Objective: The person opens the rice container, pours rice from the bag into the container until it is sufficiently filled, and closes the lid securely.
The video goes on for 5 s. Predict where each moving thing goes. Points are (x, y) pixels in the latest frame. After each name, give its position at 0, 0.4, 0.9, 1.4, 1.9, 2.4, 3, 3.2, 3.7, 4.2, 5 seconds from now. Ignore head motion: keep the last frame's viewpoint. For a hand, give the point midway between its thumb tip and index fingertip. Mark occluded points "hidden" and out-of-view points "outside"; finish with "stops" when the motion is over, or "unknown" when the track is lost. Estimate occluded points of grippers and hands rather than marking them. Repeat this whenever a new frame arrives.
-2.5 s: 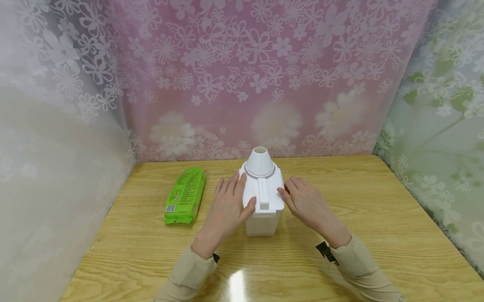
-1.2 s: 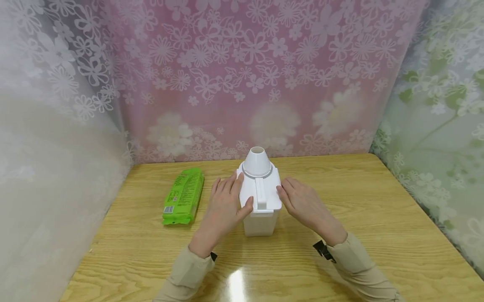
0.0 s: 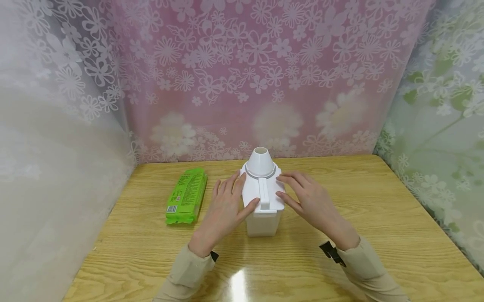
white plastic rice container with cup lid: (262, 193) (262, 193) (262, 193) (262, 193) (261, 187) (261, 185) (260, 182) (260, 181) (260, 177) (260, 173) (259, 167)
left hand: (257, 185) (260, 193) (261, 198) (261, 198) (259, 191) (258, 189) (257, 185) (257, 184) (257, 179) (257, 175) (257, 168)
right hand: (282, 187) (279, 196) (277, 199) (277, 198) (275, 192) (275, 190) (275, 186) (274, 184) (273, 179) (273, 175) (272, 168)

